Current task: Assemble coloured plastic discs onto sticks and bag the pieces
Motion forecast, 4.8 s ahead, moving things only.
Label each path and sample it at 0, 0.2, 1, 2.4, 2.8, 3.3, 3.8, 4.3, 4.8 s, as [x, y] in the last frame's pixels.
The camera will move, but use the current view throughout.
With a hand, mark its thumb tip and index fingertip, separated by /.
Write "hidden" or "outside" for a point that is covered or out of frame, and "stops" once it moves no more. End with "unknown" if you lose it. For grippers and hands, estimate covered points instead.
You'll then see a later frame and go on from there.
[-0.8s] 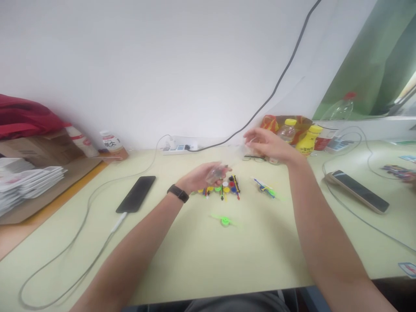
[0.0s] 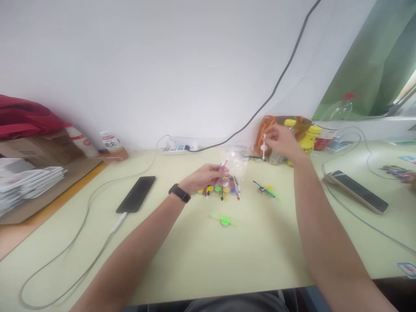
clear plastic bag: [234, 166] [234, 166] [235, 163] [229, 164] [231, 167] [236, 171] [237, 170] [218, 159] [226, 169]
white disc on stick: [264, 147] [253, 133] [239, 151] [228, 170] [229, 172] hidden hidden hidden hidden
blue disc on stick: [261, 188] [261, 188] [261, 188] [264, 186] [265, 144] [243, 141] [241, 154] [210, 157] [222, 165]
green disc on stick: [270, 192] [270, 192] [270, 192] [270, 192] [262, 150] [241, 148] [237, 183] [222, 170] [229, 182]
yellow disc on stick: [268, 188] [268, 188] [268, 188] [268, 188] [268, 188] [268, 188] [268, 188] [268, 188] [267, 163]
left hand: [230, 175]/[231, 176] [231, 175]/[233, 175] [231, 173]/[233, 168] [231, 173]/[229, 169] [233, 175]/[230, 173] [236, 180]/[233, 173] [238, 179]/[236, 173] [226, 162]/[226, 157] [236, 177]/[233, 168]
right hand: [264, 142]/[264, 138] [260, 125]/[262, 121] [236, 141]/[238, 142] [259, 188]/[258, 183] [264, 141]/[269, 140] [241, 138]/[248, 138] [240, 146]/[246, 151] [270, 161]/[268, 159] [269, 159]/[268, 159]

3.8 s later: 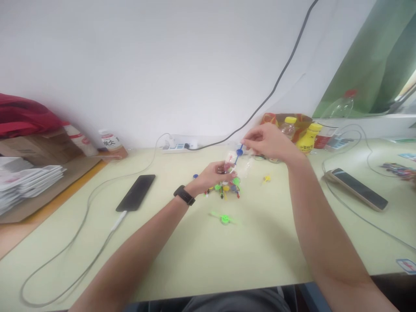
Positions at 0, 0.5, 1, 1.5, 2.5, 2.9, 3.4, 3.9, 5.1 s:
clear plastic bag: [237, 168] [217, 158] [225, 168] [228, 170] [231, 169] [231, 168] [231, 169] [232, 168] [223, 215]
red disc on stick: [227, 166] hidden hidden hidden hidden hidden hidden hidden [218, 212]
white disc on stick: hidden hidden hidden hidden [230, 171] [230, 172] [231, 171] hidden [221, 227]
blue disc on stick: [239, 153] [209, 156] [221, 163] [225, 167] [236, 166] [234, 166] [234, 167] [235, 169] [228, 220]
green disc on stick: [236, 181] [221, 168] [228, 181] [230, 182] [233, 184] [232, 185] [232, 184] [236, 175] [229, 230]
yellow disc on stick: [267, 179] [267, 179] [268, 162] [243, 147] [239, 172] [238, 172] [239, 172] [241, 171] [237, 219]
left hand: [237, 178]/[235, 171] [225, 160]/[225, 155] [235, 175]/[232, 166] [238, 180]/[235, 170] [240, 180]/[237, 173] [240, 181]/[238, 172] [240, 178]/[238, 169] [229, 159]/[231, 152] [222, 195]/[219, 195]
right hand: [239, 144]/[245, 150] [269, 160]/[267, 158] [268, 158]/[267, 157] [245, 141]/[244, 138] [239, 154]/[241, 157] [240, 157]/[239, 158] [235, 154]/[235, 162] [239, 157]/[242, 159] [231, 191]/[230, 191]

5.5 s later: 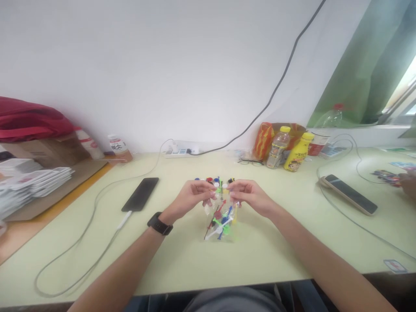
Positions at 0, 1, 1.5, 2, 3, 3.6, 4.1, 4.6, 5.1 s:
clear plastic bag: [221, 219] [220, 210] [223, 218] [225, 215] [224, 208] [222, 206] [221, 203] stops
red disc on stick: [218, 215] [216, 207] [220, 215] [221, 211] [220, 204] [219, 201] [218, 199] stops
white disc on stick: [220, 229] [216, 218] [222, 228] [223, 224] [222, 216] [219, 213] [218, 210] stops
blue disc on stick: [225, 221] [222, 212] [227, 220] [229, 216] [226, 209] [224, 206] [223, 203] stops
green disc on stick: [226, 230] [224, 219] [229, 229] [230, 224] [228, 217] [226, 214] [224, 211] stops
yellow disc on stick: [233, 220] [229, 213] [234, 219] [236, 216] [234, 210] [231, 210] stops
right hand: [230, 195]/[227, 191] [229, 193]/[226, 185] [225, 195]/[226, 200] [228, 191]/[229, 194] [233, 188]/[228, 188] [230, 189]/[228, 186] [231, 190]/[228, 187] [231, 187]/[228, 188] [229, 191]/[226, 190]

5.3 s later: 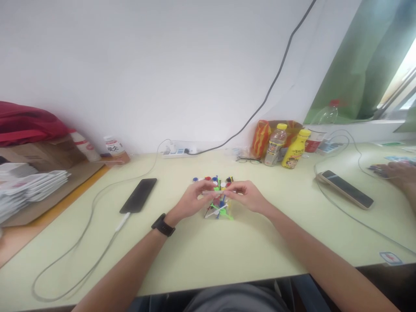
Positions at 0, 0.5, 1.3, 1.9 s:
clear plastic bag: [219, 206] [223, 209] [274, 174] [277, 171]
red disc on stick: [216, 202] [219, 203] [271, 171] hidden
blue disc on stick: [222, 205] [225, 207] [276, 175] hidden
green disc on stick: [223, 212] [227, 214] [278, 181] hidden
yellow disc on stick: [230, 207] [232, 210] [284, 176] hidden
left hand: [217, 194]/[219, 191] [217, 196]/[216, 199] [217, 194]/[217, 196] [224, 209]/[227, 207]
right hand: [224, 193]/[222, 196] [229, 196]/[232, 200] [281, 166]/[283, 170] [271, 179]/[272, 181]

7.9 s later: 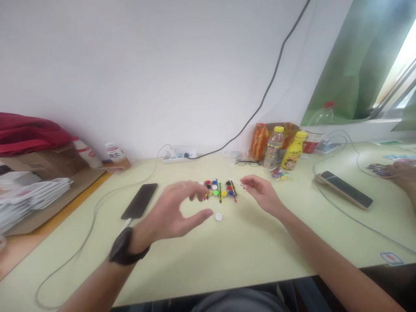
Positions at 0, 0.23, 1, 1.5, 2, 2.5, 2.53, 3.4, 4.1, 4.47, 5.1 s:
white plastic disc: [218, 217] [218, 217] [219, 210] [220, 210] [220, 211] [221, 210] [221, 210] [220, 206] stops
white plastic stick: [242, 185] [234, 184] [215, 214] [221, 212] [221, 212] [220, 213] [222, 213] [235, 202] [223, 217] [223, 212] [227, 204]
right hand: [244, 186]/[240, 184] [240, 190]/[239, 189] [224, 214]/[223, 216] [226, 212]/[224, 215] [226, 213]/[226, 216] [229, 205]/[226, 204] [230, 204]/[226, 200] [232, 203]/[242, 219] [223, 209]/[227, 216] [226, 205]/[224, 205] [226, 201]/[230, 212]

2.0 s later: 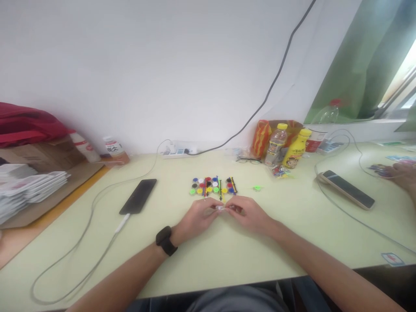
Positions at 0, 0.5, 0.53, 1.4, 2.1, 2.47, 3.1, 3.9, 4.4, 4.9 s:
white plastic stick: [222, 209] [221, 210] [223, 211] [236, 200] [224, 214] [224, 209] [228, 201] [244, 194] [251, 192] hidden
right hand: [227, 210]/[226, 214] [230, 203]/[227, 201] [231, 202]/[227, 197] [233, 200]/[243, 216] [224, 206]/[228, 213] [227, 202]/[225, 202] [227, 198]/[230, 209] [251, 196]/[255, 199] [258, 195]/[260, 198] [232, 202]/[228, 192]

